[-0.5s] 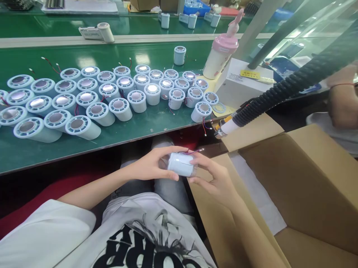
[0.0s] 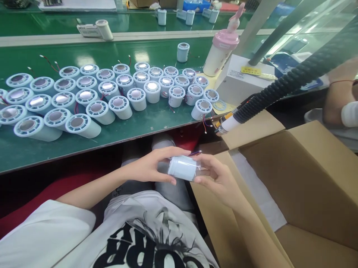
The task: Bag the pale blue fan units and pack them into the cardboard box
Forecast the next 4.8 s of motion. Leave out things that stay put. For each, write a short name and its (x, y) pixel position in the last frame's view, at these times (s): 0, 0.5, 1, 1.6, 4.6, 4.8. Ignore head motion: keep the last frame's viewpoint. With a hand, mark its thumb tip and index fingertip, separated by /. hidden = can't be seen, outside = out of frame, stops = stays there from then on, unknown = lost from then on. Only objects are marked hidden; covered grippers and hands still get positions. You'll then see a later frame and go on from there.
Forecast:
pale blue fan unit: (182, 168) (183, 170) (184, 170) (185, 169) (191, 45) (191, 45)
pale blue fan unit: (176, 96) (176, 96) (176, 96) (176, 96) (169, 162) (168, 170)
clear plastic cover: hidden hidden hidden hidden (235, 185) (196, 169)
left hand: (174, 185)/(190, 153) (173, 186)/(190, 155) (173, 187)/(191, 157) (178, 184)/(190, 152) (179, 147)/(179, 157) (182, 155)/(180, 166)
right hand: (193, 176)/(192, 160) (198, 162)/(193, 163) (194, 153)/(185, 177) (191, 182)/(190, 160) (237, 190)/(226, 174) (190, 177)/(183, 160)

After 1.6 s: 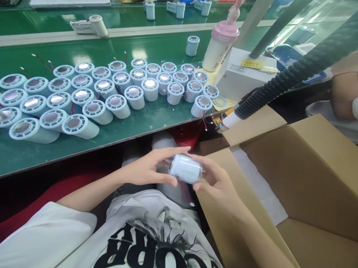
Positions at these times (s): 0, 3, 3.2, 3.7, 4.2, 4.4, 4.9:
pale blue fan unit: (185, 169) (189, 37) stops
pale blue fan unit: (175, 93) (168, 161) (169, 169) (173, 162) (181, 166) (181, 161) (183, 168)
clear plastic cover: hidden (236, 183) (196, 167) (189, 165) (195, 166) (198, 166) (196, 171)
left hand: (178, 184)/(190, 151) (179, 146)/(179, 155) (182, 154)/(180, 165) (181, 161)/(181, 158) (180, 181)/(190, 155) (182, 173)/(188, 149) (177, 186)/(192, 153)
right hand: (192, 181)/(191, 159) (238, 187)/(227, 172) (191, 176)/(183, 159) (182, 175)/(185, 171) (196, 158)/(200, 168) (190, 174)/(189, 162) (191, 183)/(194, 162)

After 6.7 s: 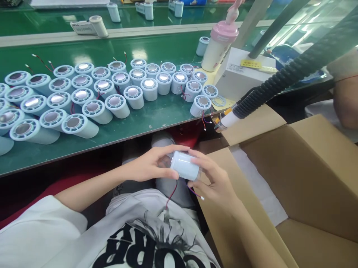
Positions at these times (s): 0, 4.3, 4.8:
thin white packing sheet: (260, 186) (241, 153) (249, 153)
right hand: (191, 180)/(190, 161) (243, 153)/(243, 154) (251, 148)/(249, 150)

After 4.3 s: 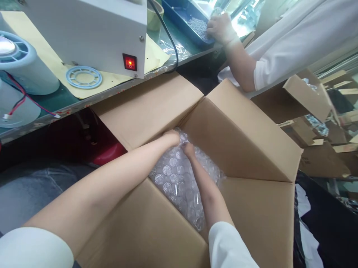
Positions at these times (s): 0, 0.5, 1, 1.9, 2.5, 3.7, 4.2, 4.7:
thin white packing sheet: (183, 139) (187, 139) (185, 144) (191, 143) (187, 142) (187, 144) (194, 140) (193, 139)
right hand: (181, 142)/(182, 142) (184, 136)/(184, 137) (184, 144)/(185, 146) (192, 147)/(193, 147) (190, 144)/(191, 143) (182, 157)/(184, 155) (206, 138)/(205, 139) (203, 139)/(202, 141)

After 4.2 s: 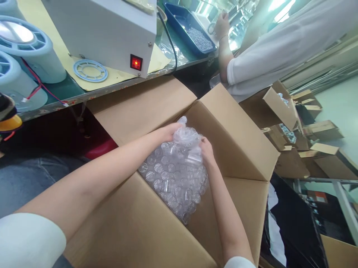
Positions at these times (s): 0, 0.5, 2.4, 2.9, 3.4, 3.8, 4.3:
left hand: (193, 126)/(189, 132) (186, 133)/(187, 129) unknown
right hand: (198, 137)/(197, 139) (195, 139)/(194, 141) (199, 139)/(198, 140) (189, 135)/(188, 135) (174, 157)/(175, 157) (171, 161)/(173, 161) (175, 147)/(176, 150)

